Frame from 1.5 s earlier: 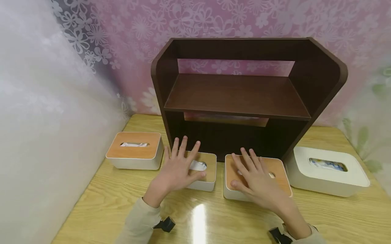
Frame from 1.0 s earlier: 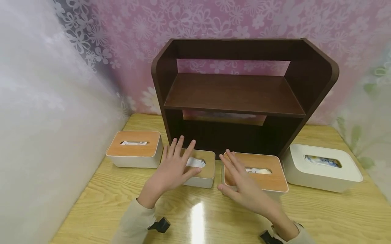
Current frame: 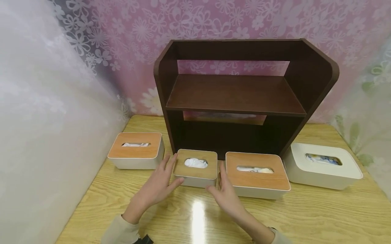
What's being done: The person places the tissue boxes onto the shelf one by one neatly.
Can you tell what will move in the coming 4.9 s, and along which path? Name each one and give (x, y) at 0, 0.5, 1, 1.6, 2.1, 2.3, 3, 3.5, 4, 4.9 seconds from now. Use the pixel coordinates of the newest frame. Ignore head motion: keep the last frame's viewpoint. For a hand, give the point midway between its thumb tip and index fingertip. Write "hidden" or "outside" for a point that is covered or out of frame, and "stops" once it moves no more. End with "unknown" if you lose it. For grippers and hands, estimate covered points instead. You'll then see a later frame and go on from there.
small white tissue box with bamboo lid: (196, 167) (195, 167) (196, 162) (196, 157) (196, 155) (197, 154) (194, 150) (195, 149) (195, 145) (196, 139)
left hand: (184, 165) (184, 168) (187, 166) (185, 160) (185, 158) (185, 156) (183, 155) (183, 155) (184, 155) (186, 150)
right hand: (218, 172) (216, 175) (215, 170) (215, 163) (215, 160) (215, 159) (214, 155) (214, 156) (214, 154) (214, 149)

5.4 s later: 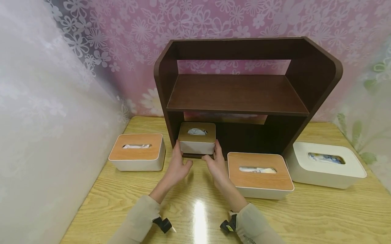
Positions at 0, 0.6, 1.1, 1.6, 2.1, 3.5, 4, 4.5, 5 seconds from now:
left hand: (188, 149) (188, 147) (188, 146) (189, 147) (194, 148) (230, 161) (237, 171) (239, 171) (240, 172)
right hand: (215, 147) (214, 145) (214, 144) (214, 148) (223, 154) (279, 164) (287, 171) stops

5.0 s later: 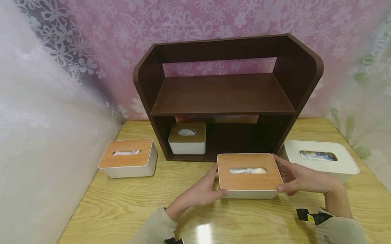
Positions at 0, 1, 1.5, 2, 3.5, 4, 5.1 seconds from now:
white tissue box with orange wooden lid: (249, 175) (244, 164) (241, 159) (239, 154) (239, 146) (237, 143) (237, 138)
left hand: (229, 174) (222, 164) (220, 161) (217, 161) (221, 160) (220, 157) (222, 152)
right hand: (276, 169) (271, 162) (268, 159) (266, 155) (266, 151) (264, 148) (262, 144)

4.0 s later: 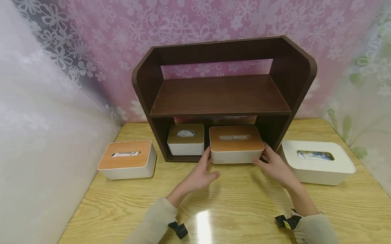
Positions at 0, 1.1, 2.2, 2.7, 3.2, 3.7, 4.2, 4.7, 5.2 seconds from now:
left hand: (218, 157) (220, 152) (220, 152) (220, 157) (214, 163) (194, 175) (158, 174) (121, 168) (110, 166)

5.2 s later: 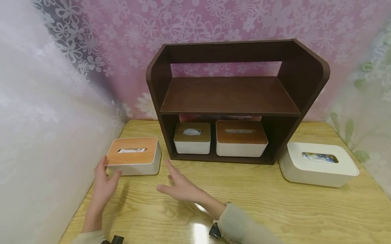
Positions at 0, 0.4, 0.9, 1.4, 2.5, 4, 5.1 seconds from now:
white tissue box with orange wooden lid: (133, 156) (133, 156) (133, 155) (133, 155) (133, 160) (133, 159) (157, 142)
left hand: (117, 162) (114, 163) (116, 164) (117, 162) (120, 167) (120, 175) (134, 160)
right hand: (166, 170) (156, 174) (152, 171) (156, 163) (156, 167) (167, 168) (198, 153)

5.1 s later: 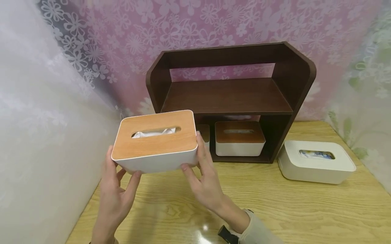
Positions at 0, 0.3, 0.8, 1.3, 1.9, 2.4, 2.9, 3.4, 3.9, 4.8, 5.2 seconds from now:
white tissue box with orange wooden lid: (156, 141) (165, 130) (178, 116) (182, 112) (183, 106) (184, 101) (186, 98) (189, 94) (189, 90) (190, 85) (190, 85)
left hand: (134, 158) (143, 147) (153, 131) (158, 126) (158, 122) (161, 115) (162, 113) (169, 112) (176, 111) (181, 108) (182, 112)
right hand: (194, 150) (204, 142) (214, 130) (217, 125) (217, 119) (217, 111) (219, 105) (223, 101) (220, 97) (221, 91) (221, 91)

